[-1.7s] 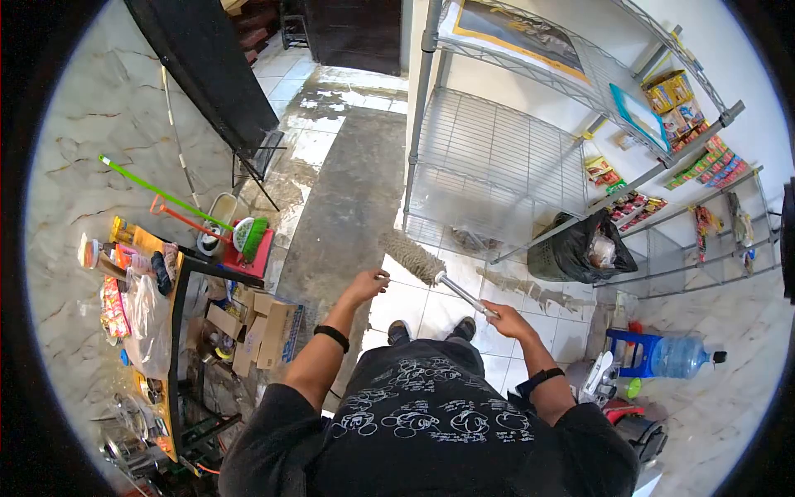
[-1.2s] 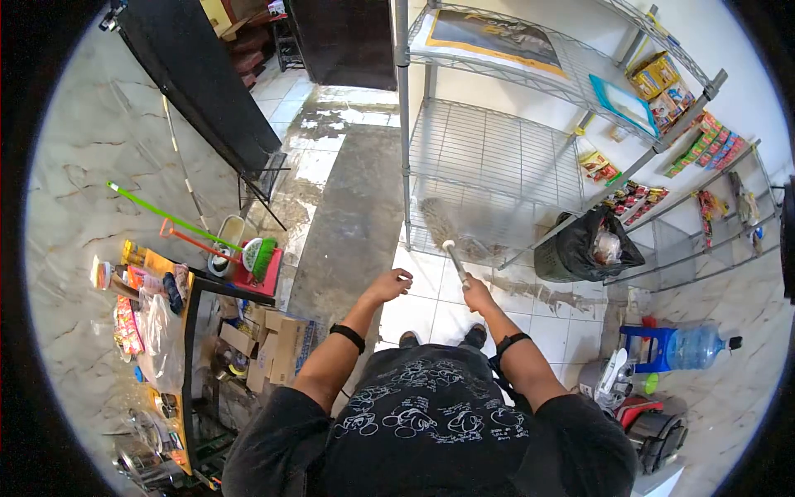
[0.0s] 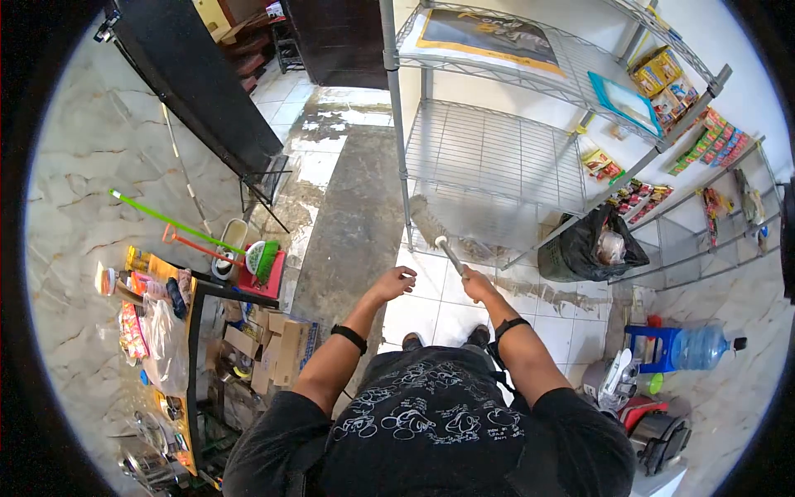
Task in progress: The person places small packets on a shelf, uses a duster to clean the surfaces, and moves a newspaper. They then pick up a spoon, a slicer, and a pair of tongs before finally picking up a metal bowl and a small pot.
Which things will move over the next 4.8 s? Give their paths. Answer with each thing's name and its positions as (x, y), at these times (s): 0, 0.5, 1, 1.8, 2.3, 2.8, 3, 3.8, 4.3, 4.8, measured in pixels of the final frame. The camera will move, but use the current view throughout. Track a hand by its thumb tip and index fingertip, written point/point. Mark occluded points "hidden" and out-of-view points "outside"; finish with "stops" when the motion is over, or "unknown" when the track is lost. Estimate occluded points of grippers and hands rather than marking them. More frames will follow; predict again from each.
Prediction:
gray fluffy duster with metal handle: (439, 237) (520, 244) (437, 263) (534, 245) (490, 306) (428, 331) (434, 338) (621, 432) (650, 492) (665, 494)
left hand: (413, 280)/(416, 276) (429, 274)/(431, 271) (430, 276)/(432, 273) (426, 286)/(428, 285) (455, 297)/(456, 298) (400, 293)/(405, 297) (391, 291)/(401, 292) (620, 428)/(618, 429) outside outside
right hand: (465, 277)/(464, 262) (523, 295)/(527, 277) (469, 309)/(467, 294) (526, 286)/(531, 281) (507, 349)/(509, 341) (491, 387)/(484, 364) (503, 398)/(495, 382) outside outside outside

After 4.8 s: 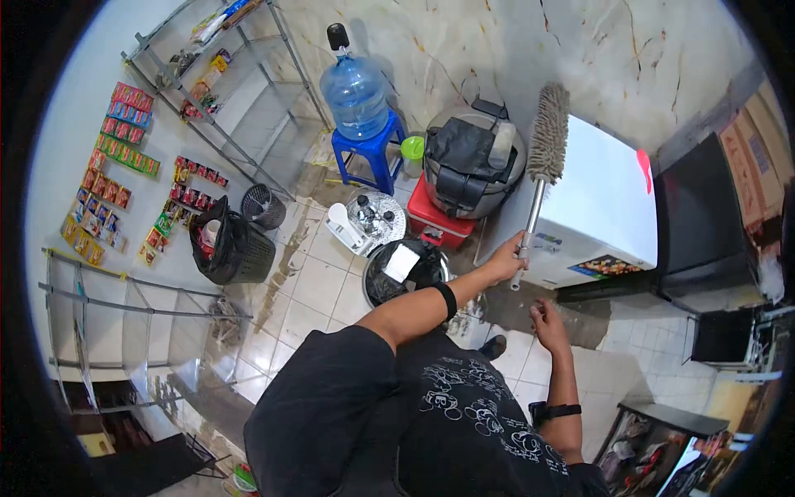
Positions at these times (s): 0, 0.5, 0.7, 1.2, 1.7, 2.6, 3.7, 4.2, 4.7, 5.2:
gray fluffy duster with metal handle: (543, 176) (557, 163) (486, 152) (264, 226) (285, 189) (309, 138) (290, 173) (291, 156) (291, 162) (270, 166)
left hand: (527, 264)/(525, 231) (542, 256)/(534, 227) (509, 254)/(492, 225) (312, 286)/(294, 266) (253, 244)/(254, 234) (278, 167)/(281, 163) (278, 168)/(281, 164) (275, 168)/(279, 165) (261, 171)/(264, 168) (264, 192)/(270, 203)
right hand: (532, 310)/(536, 300) (545, 231)/(542, 219) (498, 232)/(492, 221) (301, 277)/(302, 276) (302, 221)/(306, 222) (319, 162)/(322, 153) (318, 179)/(312, 174) (314, 168)/(313, 163) (307, 166)/(310, 166) (307, 170)/(307, 166)

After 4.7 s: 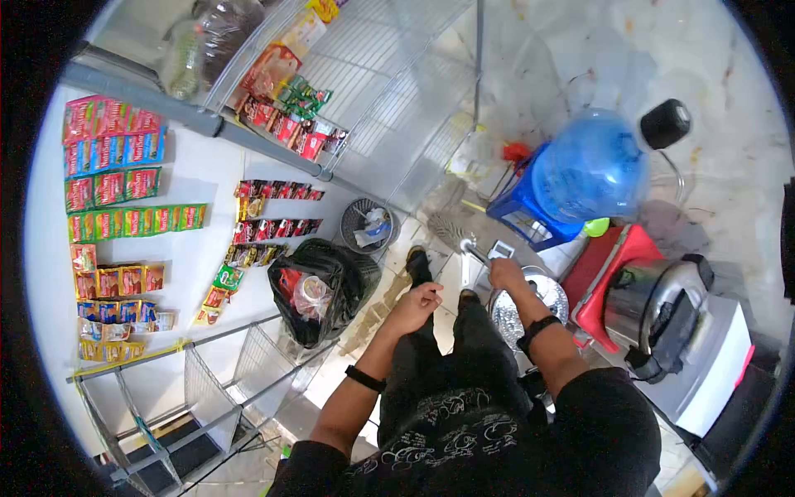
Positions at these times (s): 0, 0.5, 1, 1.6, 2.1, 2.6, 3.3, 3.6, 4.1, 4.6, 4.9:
gray fluffy duster with metal handle: (465, 244) (472, 325) (442, 397) (624, 432) (708, 411) (686, 429) (698, 435) (709, 395) (685, 446) (702, 430) (706, 404)
left hand: (439, 302)/(441, 290) (428, 311)/(427, 311) (414, 358)/(423, 349) (540, 486)/(550, 473) (582, 476)/(586, 469) (596, 467)/(599, 461) (620, 471)/(622, 466) stops
right hand: (495, 270)/(496, 264) (542, 371)/(538, 351) (496, 463)/(509, 453) (563, 482)/(564, 479) (658, 456)/(659, 454) (643, 474)/(645, 467) (646, 476)/(649, 470) (673, 440)/(674, 433) (648, 465)/(646, 462) (658, 473)/(662, 467) (668, 449)/(672, 443)

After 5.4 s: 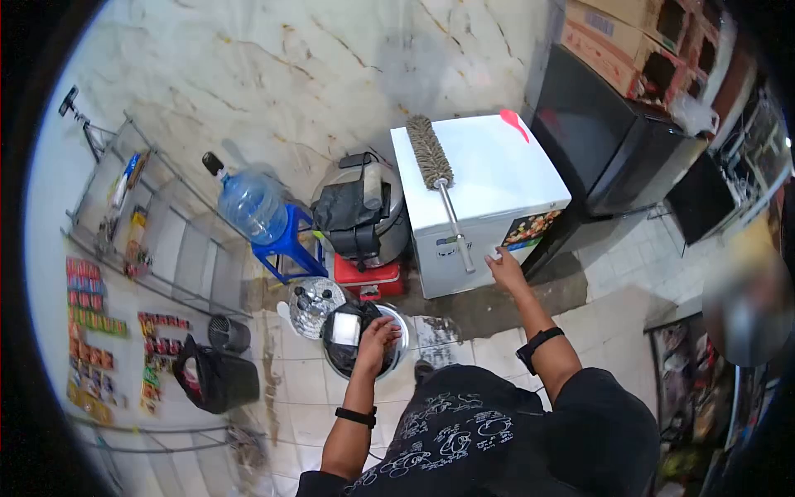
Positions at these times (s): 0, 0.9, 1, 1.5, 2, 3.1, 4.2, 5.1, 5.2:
pink rice spoon: (513, 122) (512, 124) (512, 123) (384, 239) (359, 467) (241, 354) (306, 311) stops
white plastic slicer: (220, 321) (220, 321) (220, 321) (220, 321) (220, 321) (220, 321) (304, 307) (283, 278) (294, 279)
left hand: (388, 325)/(391, 320) (425, 266)/(421, 262) (425, 266)/(422, 263) (406, 276)/(404, 272) (363, 453)/(363, 447) (238, 369)/(235, 361) (306, 315)/(301, 313) (276, 296)/(277, 294) (285, 309)/(276, 311)
right hand: (486, 259)/(497, 248) (513, 142)/(515, 139) (517, 143)/(520, 140) (443, 238)/(426, 230) (410, 443)/(399, 443) (253, 366)/(256, 365) (309, 326)/(312, 323) (277, 301)/(280, 291) (286, 302)/(290, 294)

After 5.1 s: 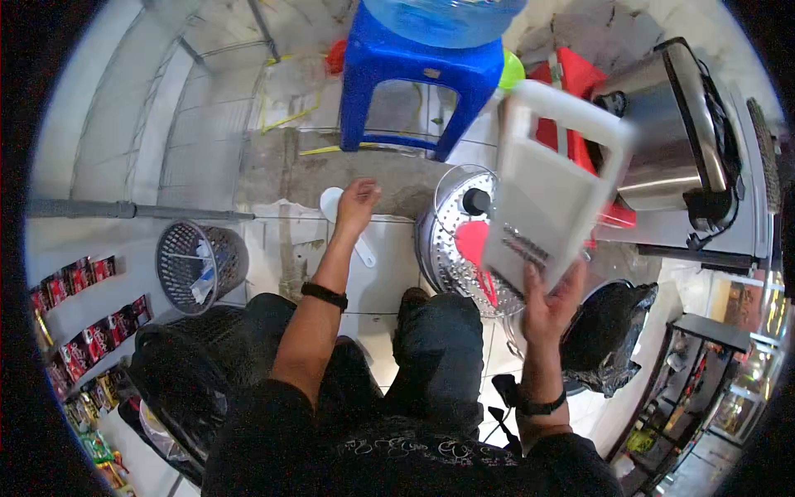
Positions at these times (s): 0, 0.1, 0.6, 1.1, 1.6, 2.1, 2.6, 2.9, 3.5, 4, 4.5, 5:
white rice spoon: (338, 214) (338, 214) (344, 218) (354, 190) (497, 220) (508, 218) (495, 220) stops
white plastic slicer: (553, 193) (626, 229) (591, 265) (570, 252) (578, 239) (572, 244) (549, 249) (540, 265) stops
left hand: (382, 195)/(373, 186) (360, 216)/(330, 214) (360, 234)/(332, 235) (366, 222)/(352, 222) (485, 266)/(475, 247) (493, 259)/(487, 237) (476, 265)/(475, 245) (472, 257)/(469, 243) (623, 441)/(626, 428) unknown
right hand: (530, 270)/(558, 242) (588, 292)/(619, 276) (591, 319)/(605, 289) (571, 295)/(584, 272) (574, 295)/(581, 278) (564, 290)/(570, 277) (522, 305)/(531, 278) (528, 327)/(541, 295) unknown

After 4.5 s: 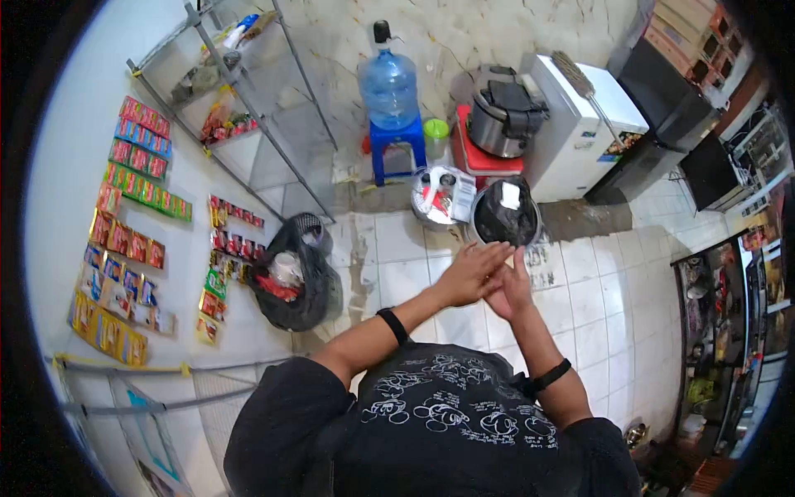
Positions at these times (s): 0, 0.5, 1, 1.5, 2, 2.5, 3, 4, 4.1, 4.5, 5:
left hand: (504, 283)/(512, 251) (549, 358)/(547, 354) (602, 353)/(614, 356) (649, 382)/(644, 371) (669, 408)/(671, 393) (703, 364)/(693, 380) (717, 363)/(713, 367) (713, 314)/(710, 314) (706, 311)/(703, 310) (692, 299)/(690, 298) (694, 293)/(693, 290)
right hand: (524, 247)/(482, 245) (575, 366)/(575, 347) (585, 387)/(599, 358) (648, 387)/(638, 369) (681, 392)/(669, 382) (697, 375)/(704, 370) (709, 369)/(706, 371) (721, 337)/(718, 339) (719, 336)/(716, 338) (710, 314)/(706, 316) (694, 323)/(692, 325)

